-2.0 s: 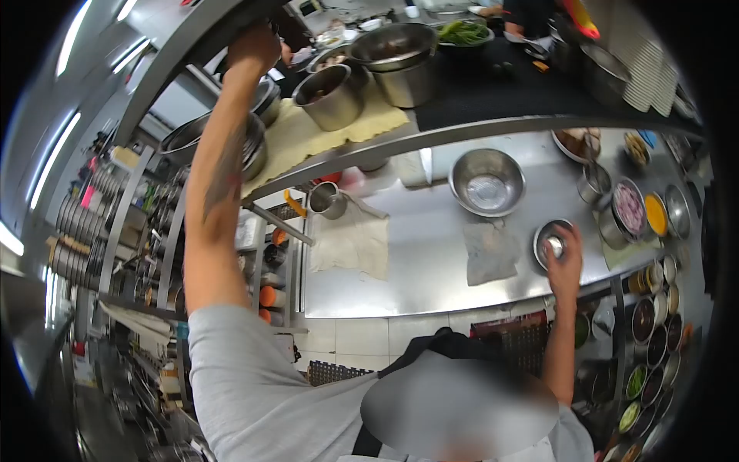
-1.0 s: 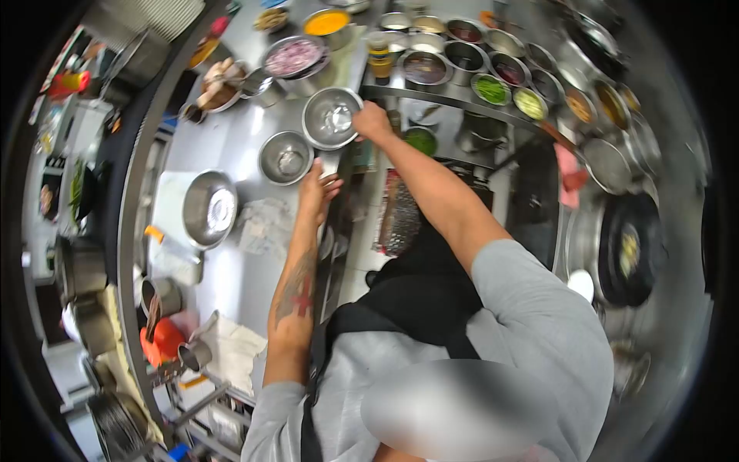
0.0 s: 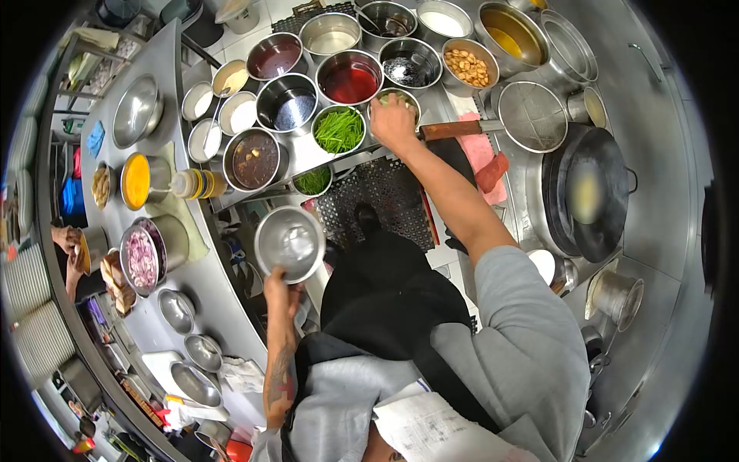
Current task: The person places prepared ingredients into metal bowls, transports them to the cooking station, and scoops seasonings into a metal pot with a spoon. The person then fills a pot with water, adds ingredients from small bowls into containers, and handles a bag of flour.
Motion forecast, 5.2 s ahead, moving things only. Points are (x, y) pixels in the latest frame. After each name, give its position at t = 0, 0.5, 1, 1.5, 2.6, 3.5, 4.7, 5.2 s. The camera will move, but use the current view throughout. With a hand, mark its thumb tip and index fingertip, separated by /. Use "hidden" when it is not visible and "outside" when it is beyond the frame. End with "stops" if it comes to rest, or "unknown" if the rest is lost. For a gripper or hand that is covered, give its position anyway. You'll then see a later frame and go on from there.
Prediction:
steel bowl for diced zucchini: (289, 244) (350, 174) (359, 150) (347, 181) (367, 145) (307, 200) (216, 331) (216, 331)
steel bowl for fried garlic: (176, 311) (176, 311) (176, 311) (176, 311) (176, 311) (176, 311) (210, 287) (402, 143)
left hand: (281, 267)/(286, 258) (332, 189)/(337, 185) (335, 145)/(352, 149) (313, 183)/(330, 191) (333, 139)/(353, 147) (268, 222)/(281, 217) (225, 326)/(228, 324) (396, 163)/(399, 168)
right hand: (375, 109)/(379, 103) (379, 103)/(384, 105) (361, 119)/(365, 122) (378, 111)/(380, 109) (370, 114)/(368, 116) (272, 208)/(268, 191) (419, 146)/(417, 141) (467, 75)/(466, 62)

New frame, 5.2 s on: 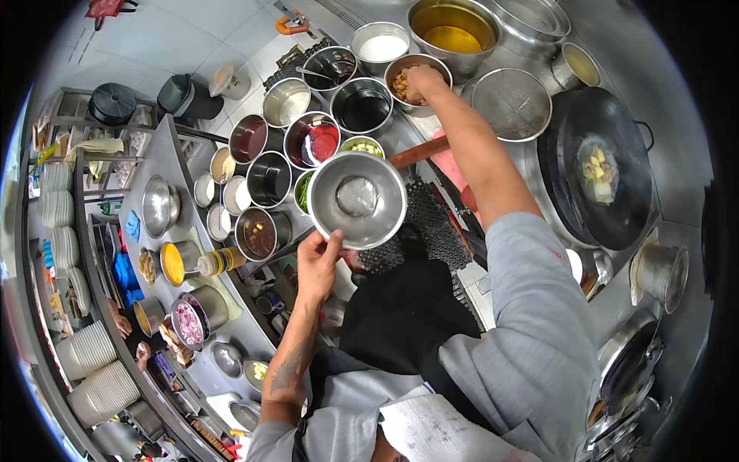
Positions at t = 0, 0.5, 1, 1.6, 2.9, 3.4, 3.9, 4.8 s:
steel bowl for fried garlic: (357, 200) (382, 113) (388, 123) (352, 161) (254, 381) stops
small steel bowl for red onion: (227, 359) (227, 359) (227, 359) (227, 359) (226, 357) (198, 374) (183, 345) (286, 415)
left hand: (337, 231)/(345, 232) (369, 126)/(372, 140) (364, 143)/(371, 145) (339, 187)/(342, 186) (224, 378)/(223, 381) (197, 393)/(204, 397) (181, 366)/(187, 367) (302, 430)/(313, 433)
right hand: (416, 96)/(414, 81) (418, 74)/(414, 68) (414, 43)/(411, 40) (361, 135)/(363, 114) (193, 361)/(183, 354) (191, 324)/(183, 330) (159, 350)/(152, 352) (230, 233)/(230, 229)

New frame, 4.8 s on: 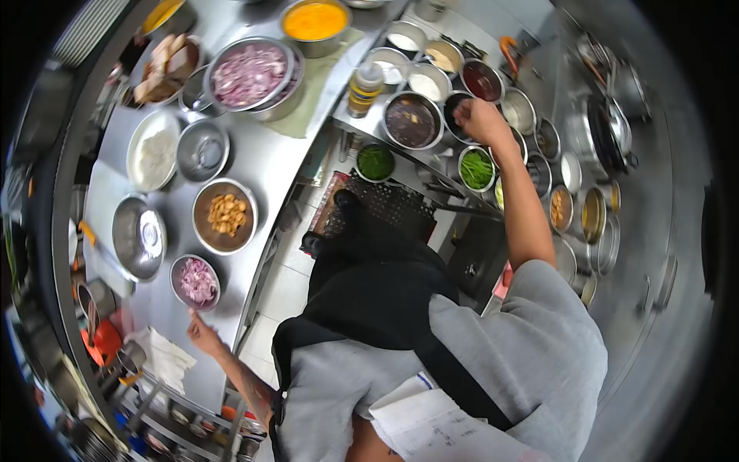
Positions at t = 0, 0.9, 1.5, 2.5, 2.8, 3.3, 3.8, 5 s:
steel bowl for fried garlic: (225, 215) (225, 215) (225, 215) (225, 215) (225, 215) (209, 289) (227, 439) outside
small steel bowl for red onion: (195, 281) (195, 281) (195, 281) (195, 281) hidden hidden hidden outside
small steel bowl for green stems: (202, 150) (199, 150) (449, 171) (234, 255) (182, 312) (225, 388) outside outside
left hand: (195, 311)/(203, 323) (174, 182)/(174, 190) (412, 171)/(404, 178) (239, 275)/(245, 280) (198, 312)/(201, 319) (235, 376)/(228, 366) outside outside
right hand: (462, 118)/(460, 114) (475, 169)/(468, 150) (486, 172)/(485, 157) (230, 160)/(224, 143) (234, 206)/(232, 197) (222, 278)/(215, 263) (223, 433)/(220, 427) outside

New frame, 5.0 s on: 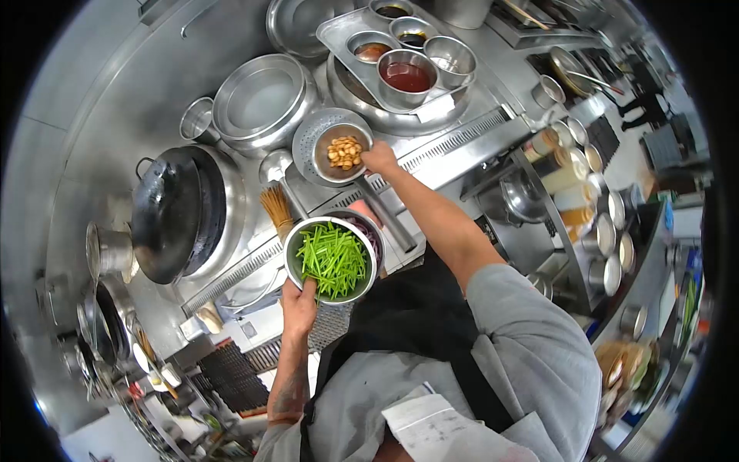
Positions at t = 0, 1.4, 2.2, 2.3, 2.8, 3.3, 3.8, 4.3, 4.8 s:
steel bowl for fried garlic: (343, 154) (416, 84) (338, 145) (326, 122) (333, 121) (340, 61) (365, 45) (374, 44) (374, 44)
small steel bowl for red onion: (369, 237) (518, 68) stops
small steel bowl for green stems: (330, 260) (498, 42) stops
steel bowl of amber sauce: (371, 50) (371, 50) (371, 50) (371, 50) (365, 48) (360, 47) (343, 25) stops
left hand: (312, 276)/(314, 262) (509, 28)/(495, 29) (309, 167)/(322, 171) (307, 169)/(315, 177) (315, 143)/(317, 142) (327, 82)/(328, 82) (354, 62)/(356, 63) (359, 65)/(363, 68) (314, 133)/(312, 131)
right hand: (364, 154)/(367, 145) (522, 67)/(519, 75) (355, 126)/(357, 116) (351, 108)/(351, 94) (364, 35)/(354, 28) (363, 23)/(353, 24) (362, 14)/(350, 5) (370, 13)/(373, 16) outside

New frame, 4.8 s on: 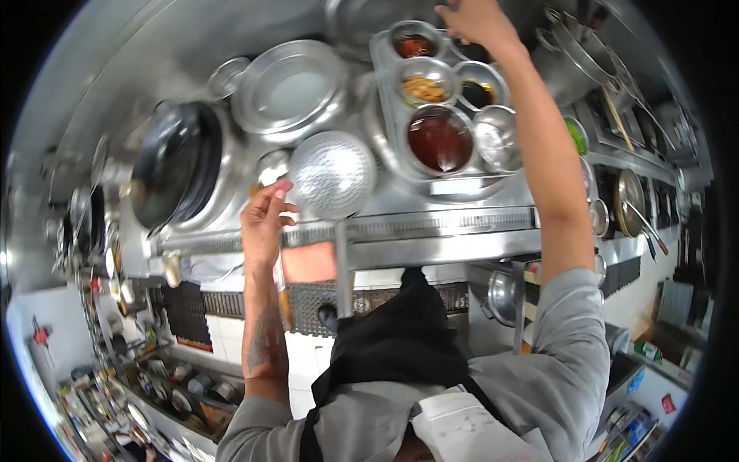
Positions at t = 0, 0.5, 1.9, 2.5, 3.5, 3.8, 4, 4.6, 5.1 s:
left hand: (281, 192)/(286, 183) (202, 352)/(208, 344) outside (287, 107)/(290, 104) (230, 121)/(230, 118) (240, 171)/(233, 134) (241, 160)/(237, 158) (465, 223)/(455, 231) (502, 156)/(506, 167)
right hand: (443, 9)/(456, 14) (270, 295)/(278, 277) (288, 306)/(297, 300) (251, 268)/(260, 260) (275, 153)/(285, 137) (348, 247)/(357, 224) (414, 308)/(415, 295) (448, 351)/(451, 340) (495, 375)/(499, 368)

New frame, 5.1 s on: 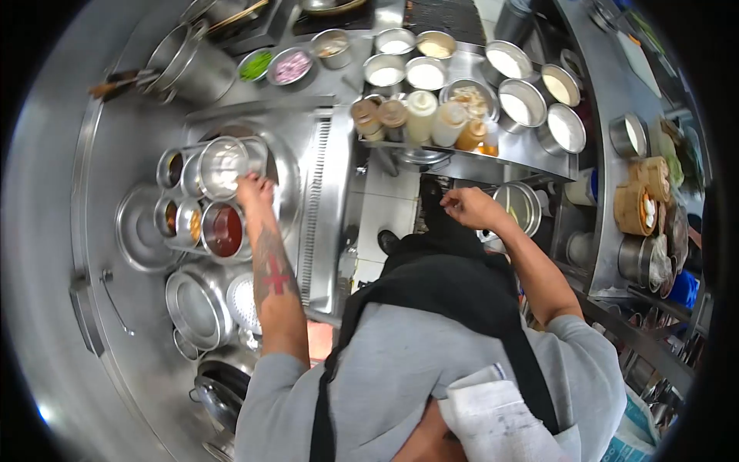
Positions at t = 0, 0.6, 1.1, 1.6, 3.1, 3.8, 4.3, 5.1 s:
small steel pot: (226, 167) (304, 61) (287, 74) (310, 59) (341, 19) (331, 27) (340, 19) (315, 36)
small metal spoon: hidden (408, 44) (407, 32) (402, 41) (400, 44) (405, 46) (386, 8) (377, 28)
left hand: (240, 175)/(248, 171) (284, 72)/(281, 98) (266, 85)/(260, 90) (289, 69)/(281, 72) (318, 25)/(311, 30) (311, 35)/(303, 39) (319, 26)/(314, 32) (296, 47)/(291, 52)
right hand: (451, 211)/(447, 203) (411, 34)/(416, 43) (428, 24)/(425, 29) (417, 33)/(412, 36) (413, 34)/(412, 39) (415, 35)/(417, 37) outside (406, 12)/(399, 18)

